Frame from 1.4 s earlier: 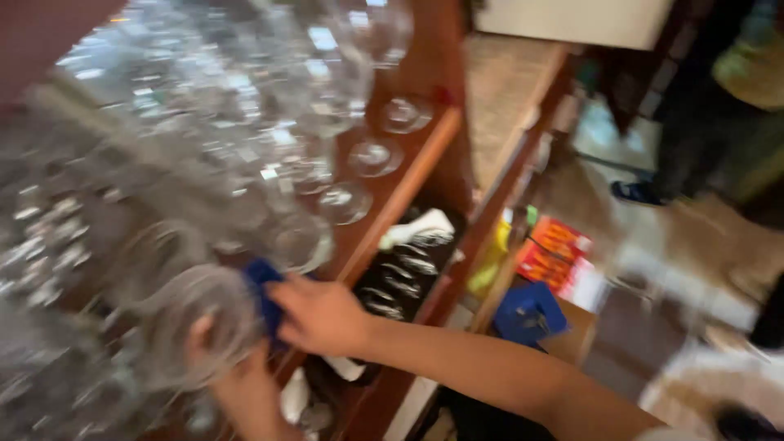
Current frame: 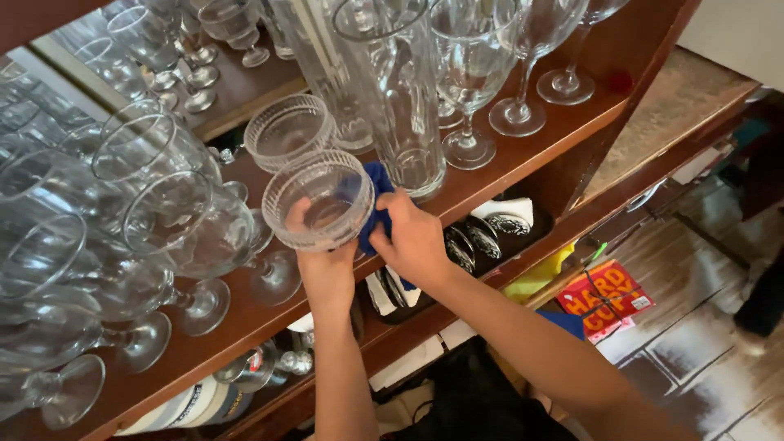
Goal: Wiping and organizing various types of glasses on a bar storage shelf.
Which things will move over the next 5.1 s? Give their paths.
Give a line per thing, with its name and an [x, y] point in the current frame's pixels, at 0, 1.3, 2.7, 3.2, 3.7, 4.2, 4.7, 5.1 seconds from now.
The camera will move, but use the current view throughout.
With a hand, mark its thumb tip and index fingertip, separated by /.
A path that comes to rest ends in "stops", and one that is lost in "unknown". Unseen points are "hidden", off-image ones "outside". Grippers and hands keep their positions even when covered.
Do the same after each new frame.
blue cloth: [374, 206] [385, 199] [390, 199] [440, 202] [454, 233] [304, 250] [246, 294] [359, 380]
ribbed glass dessert bowl: [321, 208] [322, 202] [304, 210] stops
large glass goblet: [202, 233] [202, 233] [202, 233] [202, 233] [218, 231] [185, 306] outside [217, 275]
left hand: [358, 231]/[308, 199] [346, 229]/[300, 204] [354, 275]/[287, 251] [265, 308]/[195, 296] [264, 261]/[253, 252] [254, 323]/[239, 311] [240, 429]/[226, 425] [258, 304]/[247, 300]
right hand: [377, 223]/[386, 198] [390, 217]/[392, 200] [397, 215]/[402, 198] [444, 222]/[466, 209] [487, 238]/[487, 228] [335, 268]/[340, 249] [272, 317]/[248, 300] [380, 367]/[353, 370]

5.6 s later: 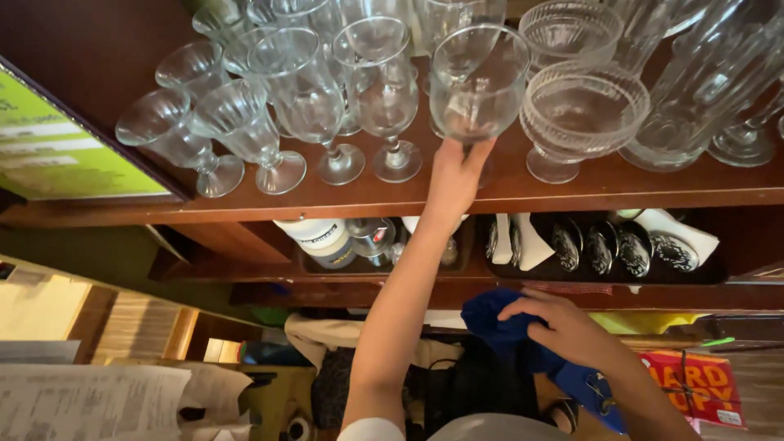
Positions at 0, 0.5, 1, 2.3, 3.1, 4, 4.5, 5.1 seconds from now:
blue cloth: [502, 325] [508, 325] [490, 319] [386, 172] [480, 269] [468, 274] [465, 270] [475, 203]
large glass goblet: [477, 88] [486, 73] stops
stemmed hurricane glass: [382, 91] [382, 91] [386, 85] [282, 238] [391, 93] [398, 77] stops
stemmed hurricane glass: [306, 100] [306, 100] [306, 100] [306, 100] [306, 100] [318, 90] [324, 92] [333, 86]
left hand: [489, 138]/[483, 126] [482, 161]/[460, 134] [413, 143]/[362, 116] [345, 262]/[325, 238] [417, 136]/[403, 119] [353, 127]/[294, 110] [354, 131]/[339, 118] [364, 138]/[353, 135]
right hand: [535, 332]/[506, 317] [536, 337]/[505, 325] [525, 340]/[493, 325] [408, 197]/[385, 178] [508, 285]/[477, 262] [499, 290]/[468, 271] [497, 288]/[462, 269] [501, 227]/[474, 200]

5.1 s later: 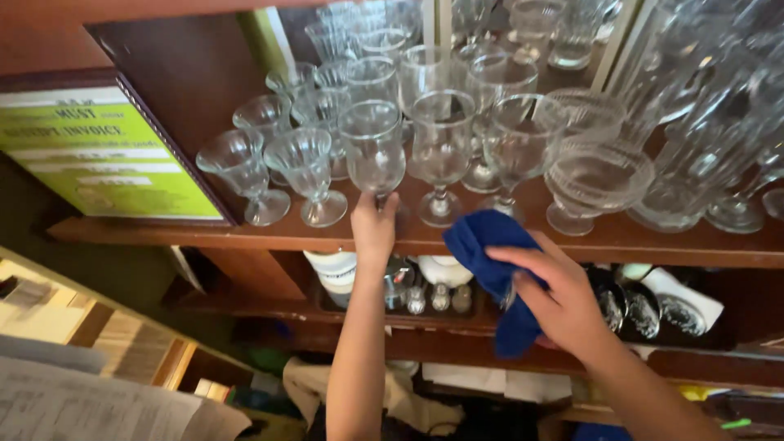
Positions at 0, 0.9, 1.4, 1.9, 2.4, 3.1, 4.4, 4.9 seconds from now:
blue cloth: [492, 260] [376, 196] [444, 288] [448, 340] [435, 349] [362, 246] [374, 328] [371, 325]
stemmed hurricane glass: [374, 153] [311, 278] [353, 163] [374, 151] [380, 151] stops
fluted sundae glass: [306, 169] [306, 169] [306, 169] [306, 169] [306, 169] [275, 192] [285, 194] [312, 174]
left hand: [394, 197]/[384, 194] [343, 307]/[342, 286] [385, 202]/[377, 184] [391, 187]/[381, 177] [346, 226]/[320, 211] [310, 215]/[254, 203] [320, 212]/[269, 200] [334, 201]/[286, 182]
right hand: [515, 283]/[492, 256] [377, 226]/[364, 198] [459, 302]/[430, 281] [467, 360]/[434, 335] [457, 367]/[424, 347] [368, 280]/[347, 238] [404, 335]/[368, 337] [395, 333]/[361, 333]

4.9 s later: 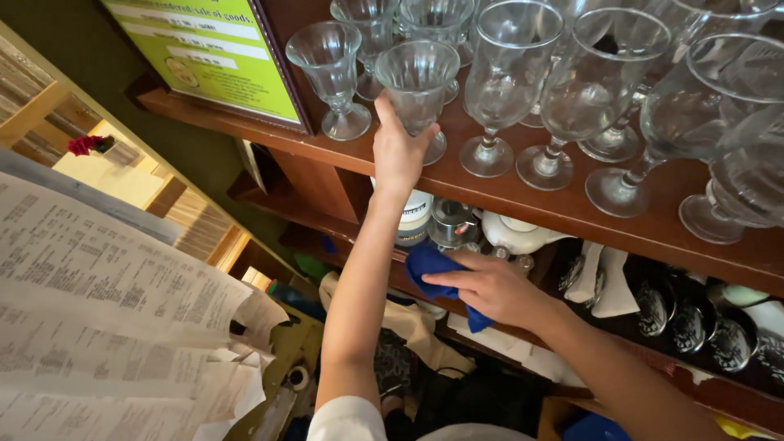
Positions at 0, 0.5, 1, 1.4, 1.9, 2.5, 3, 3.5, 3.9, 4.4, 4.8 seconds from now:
blue cloth: [439, 274] [436, 264] [409, 176] [375, 175] [345, 115] [364, 216] [576, 355] [662, 399] [707, 415] [718, 436] outside
fluted sundae glass: [331, 74] [331, 74] [321, 61] [311, 68] [167, 205] [252, 118] [349, 80] [374, 76] [383, 81] [443, 104] hidden
left hand: [436, 128]/[390, 91] [373, 140]/[332, 109] [354, 94]/[307, 81] [343, 102]/[303, 92] [254, 212]/[194, 192] [310, 157]/[267, 124] [379, 113]/[337, 92] [394, 120]/[361, 96] [387, 132]/[351, 97] [516, 344]/[513, 302] outside
right hand: [460, 291]/[426, 279] [458, 283]/[423, 266] [428, 203]/[392, 172] [392, 189]/[359, 157] [333, 128]/[319, 83] [382, 210]/[359, 203] [601, 374]/[568, 347] [681, 440]/[654, 393] outside/[698, 402] outside/[735, 435] outside

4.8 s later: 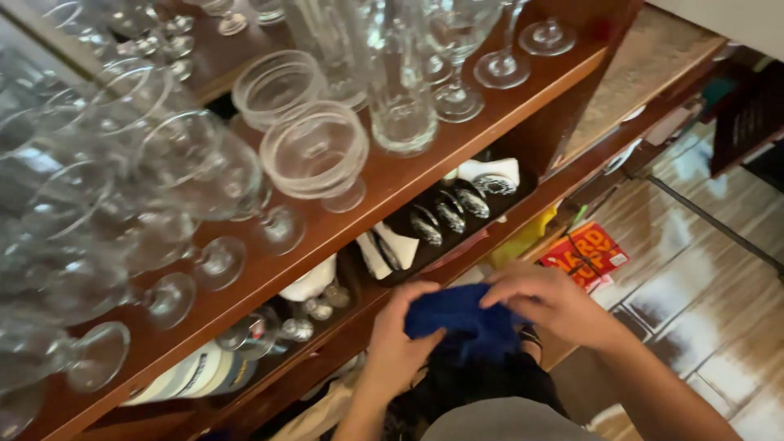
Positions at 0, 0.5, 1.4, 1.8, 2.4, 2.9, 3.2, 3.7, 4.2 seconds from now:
blue cloth: [466, 321] [488, 311] [534, 294] [716, 119] [614, 67] [616, 70] [609, 82] [610, 77] [596, 82]
wine glass: [508, 31] [508, 31] [508, 31] [508, 31] outside outside outside outside outside
left hand: [443, 336]/[443, 288] [514, 319]/[519, 272] [581, 347]/[592, 296] [586, 110]/[597, 70] [516, 78]/[499, 50] [513, 56]/[505, 57] [512, 66]/[506, 61] [533, 74]/[507, 54] [539, 70]/[504, 46]
right hand: [502, 320]/[485, 314] [498, 336]/[486, 304] [523, 280]/[520, 277] [618, 111]/[618, 97] [569, 79]/[551, 45] [572, 78]/[562, 54] [569, 87]/[563, 71] [568, 78]/[556, 55] [547, 99]/[550, 72]

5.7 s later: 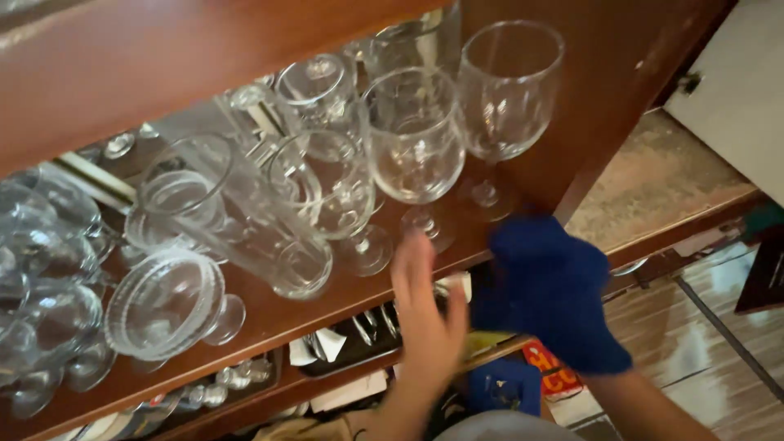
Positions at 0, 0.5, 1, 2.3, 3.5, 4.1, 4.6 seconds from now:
blue cloth: [551, 288] [609, 298] [610, 285] [490, 193] [541, 144] [490, 175] [487, 171]
wine glass: [505, 104] [513, 87] [529, 111] [410, 286] [405, 282] [421, 290] [416, 286]
left hand: [459, 272]/[423, 231] [515, 168]/[469, 125] [517, 171]/[516, 171] [427, 305]/[438, 275] [434, 302]/[441, 278] [443, 305]/[448, 282] [441, 309]/[447, 283]
right hand: [481, 285]/[493, 246] [570, 303]/[549, 252] [551, 290]/[555, 257] [446, 224]/[452, 176] [570, 136]/[572, 119] [534, 200]/[555, 137] [490, 189]/[486, 174]

